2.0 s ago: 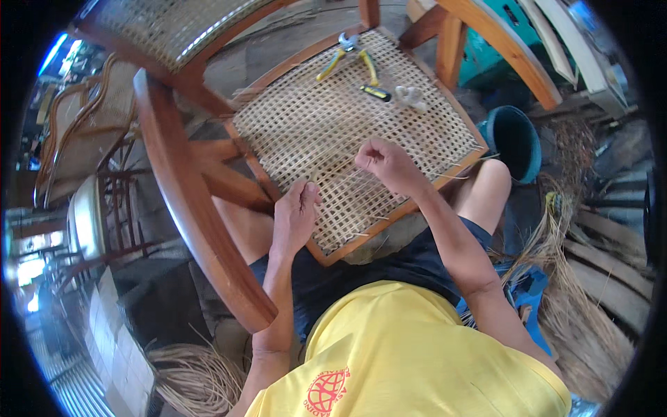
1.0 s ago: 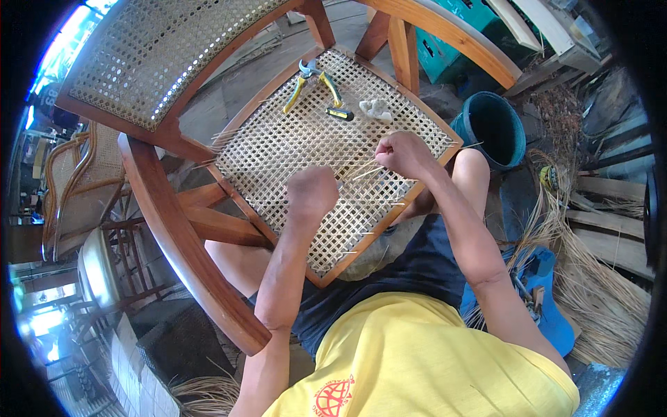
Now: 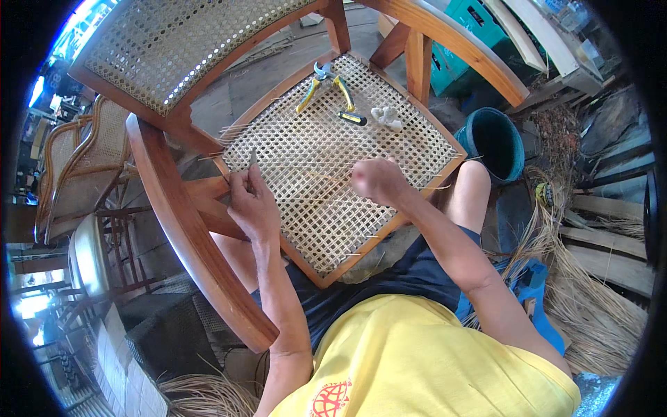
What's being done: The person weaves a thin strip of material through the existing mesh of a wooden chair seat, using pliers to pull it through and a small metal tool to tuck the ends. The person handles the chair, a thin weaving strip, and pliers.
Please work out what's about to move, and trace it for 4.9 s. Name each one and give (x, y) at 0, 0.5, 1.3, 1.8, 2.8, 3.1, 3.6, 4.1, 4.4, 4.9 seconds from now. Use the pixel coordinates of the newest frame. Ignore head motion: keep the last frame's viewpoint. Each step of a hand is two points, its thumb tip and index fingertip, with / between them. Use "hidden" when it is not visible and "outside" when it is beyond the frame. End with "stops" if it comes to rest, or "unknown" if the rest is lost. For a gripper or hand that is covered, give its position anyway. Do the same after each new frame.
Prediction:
small flat metal weaving tool: (252, 161) (316, 203) (280, 171) (329, 190) (337, 193) (310, 187) (252, 174) (322, 189) (326, 194) (331, 203)
thin rattan weaving strip: (313, 175) (346, 182) (315, 182) (362, 175) (346, 183) (319, 189) (297, 178) (343, 171) (346, 177) (332, 178)
left hand: (255, 166)/(254, 178) (332, 200)/(323, 202) (299, 165)/(298, 182) (321, 187)/(315, 192) (336, 186)/(326, 196) (265, 195)/(265, 204) (257, 179)/(255, 183) (314, 185)/(308, 191) (320, 184)/(312, 188) (321, 184)/(316, 196)
right hand: (360, 183)/(362, 180) (362, 183)/(363, 181) (330, 170)/(328, 172) (380, 167)/(377, 166) (349, 181)/(357, 174) (358, 180)/(359, 175) (316, 176)/(321, 175) (356, 161)/(355, 161) (363, 165)/(364, 165) (341, 174)/(345, 175)

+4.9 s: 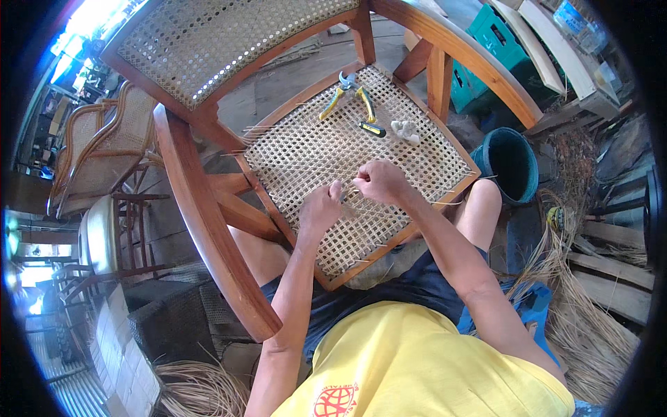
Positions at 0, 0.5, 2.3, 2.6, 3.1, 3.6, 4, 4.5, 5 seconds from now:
small flat metal weaving tool: (347, 210) (263, 167) hidden (279, 149) (325, 190) hidden hidden hidden (307, 189)
thin rattan weaving strip: (350, 186) (321, 185) (325, 187) (309, 180) (343, 183) (347, 182) (334, 182) (313, 182) (324, 175)
left hand: (339, 190)/(333, 201) (268, 174)/(269, 192) (294, 181)/(286, 197) (277, 153)/(269, 167) (320, 191)/(314, 193) (324, 194)/(321, 195) (326, 187)/(320, 196) (277, 173)/(271, 184) (300, 192)/(295, 194)
right hand: (359, 183)/(363, 184) (364, 186)/(364, 184) (354, 186)/(355, 184) (325, 177)/(325, 178) (354, 176)/(359, 177) (360, 169)/(364, 171) (343, 180)/(346, 182) (339, 180)/(338, 181) (332, 164)/(333, 165)

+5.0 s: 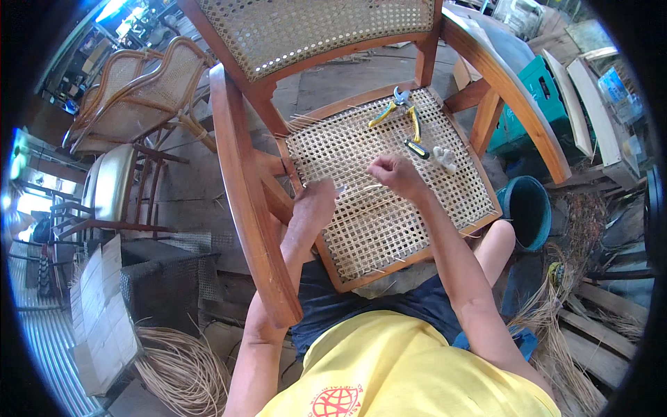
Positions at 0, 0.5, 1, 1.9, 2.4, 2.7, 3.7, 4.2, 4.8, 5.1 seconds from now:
small flat metal weaving tool: (340, 190) hidden hidden hidden (314, 152) (315, 158) (336, 186) hidden hidden hidden
thin rattan weaving strip: (360, 180) (365, 187) (363, 190) (362, 185) (343, 182) (342, 186) (346, 173) (361, 184) (344, 183) (345, 187)
left hand: (332, 190)/(326, 191) (339, 190)/(336, 190) (348, 195)/(342, 196) (353, 191)/(346, 199) (323, 150)/(310, 160) (316, 159)/(306, 164) (332, 182)/(324, 181) (331, 188)/(329, 187) (337, 184)/(329, 187) (341, 184)/(330, 193)
right hand: (370, 171)/(370, 173) (378, 183)/(380, 183) (380, 181)/(382, 182) (367, 190)/(372, 190) (362, 188)/(363, 187) (354, 190)/(355, 187) (360, 171)/(360, 172) (373, 179)/(378, 182) (355, 184)/(361, 185) (350, 193)/(358, 191)

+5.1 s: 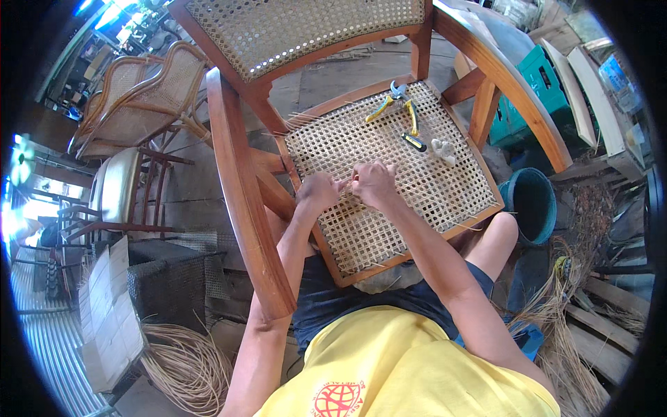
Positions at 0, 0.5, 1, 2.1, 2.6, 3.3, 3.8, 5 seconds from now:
small flat metal weaving tool: hidden (319, 147) (338, 188) hidden (311, 133) hidden hidden hidden
thin rattan weaving strip: (348, 182) (335, 178) (352, 175) (345, 177) (332, 175) (336, 175) (348, 174) (338, 177)
left hand: (344, 179)/(334, 189) (318, 153)/(309, 157) (325, 184)/(322, 184) (333, 167)/(320, 176) (308, 138)/(306, 139) (316, 173)/(314, 172) (325, 177)/(319, 176) (334, 175)/(326, 168)
right hand: (353, 187)/(361, 185) (349, 177)/(348, 176) (357, 170)/(362, 173) (352, 182)/(353, 178) (338, 180)/(337, 177) (345, 175)/(345, 173) (358, 170)/(362, 176) (347, 172)/(350, 172)

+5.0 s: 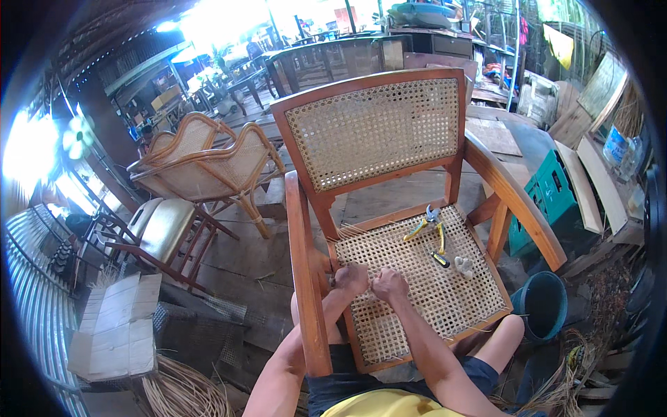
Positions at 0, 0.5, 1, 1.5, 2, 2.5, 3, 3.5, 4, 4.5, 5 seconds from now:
small flat metal weaving tool: hidden (367, 278) (366, 272) (358, 261) (368, 262) (382, 265) (360, 255) hidden hidden hidden (357, 231)
thin rattan weaving strip: (371, 284) (368, 290) (367, 286) (364, 284) (363, 281) (364, 275) (364, 269) (367, 280) (372, 277) (366, 279) (351, 277)
left hand: (368, 282)/(362, 274) (361, 289)/(354, 280) (363, 286)/(357, 280) (347, 270)/(345, 270) (353, 276)/(352, 272) (375, 273)/(366, 269) (355, 258)/(352, 253) (351, 277)/(348, 275) (358, 280)/(356, 278) (352, 266)/(351, 266) (350, 238)/(355, 230)
right hand: (379, 280)/(381, 281) (371, 283)/(375, 282) (372, 284)/(375, 281) (373, 287)/(375, 282) (368, 279)/(365, 277) (366, 279)/(368, 274) (369, 266)/(370, 268) (376, 278)/(380, 281) (374, 274)/(379, 274) (369, 282)/(373, 282) (356, 278)/(357, 276)

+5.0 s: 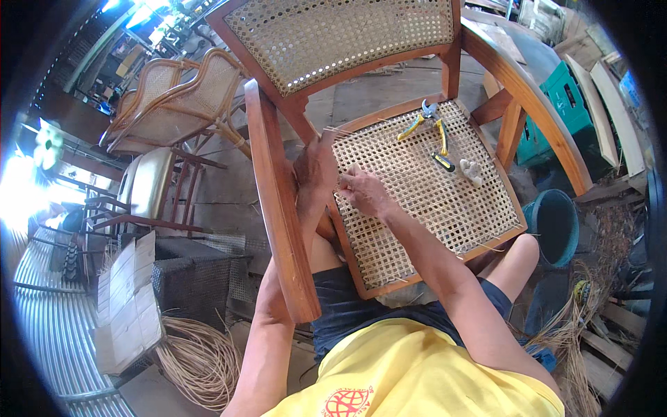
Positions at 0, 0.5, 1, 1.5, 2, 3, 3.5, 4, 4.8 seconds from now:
small flat metal weaving tool: (333, 133) hidden hidden hidden hidden hidden hidden hidden (355, 135)
left hand: (327, 143)/(332, 133) (333, 174)/(331, 175) (331, 185)/(331, 182) (333, 185)/(332, 185) (324, 165)/(321, 166) (326, 164)/(325, 167) (325, 176)/(323, 177) (329, 182)/(324, 178) (337, 141)/(337, 134)
right hand: (343, 188)/(344, 185) (357, 184)/(359, 184) (357, 184)/(357, 184) (353, 187)/(354, 187) (347, 189)/(350, 187) (342, 183)/(346, 181) (349, 180)/(351, 178) (346, 182)/(347, 177) (330, 183)/(328, 180)

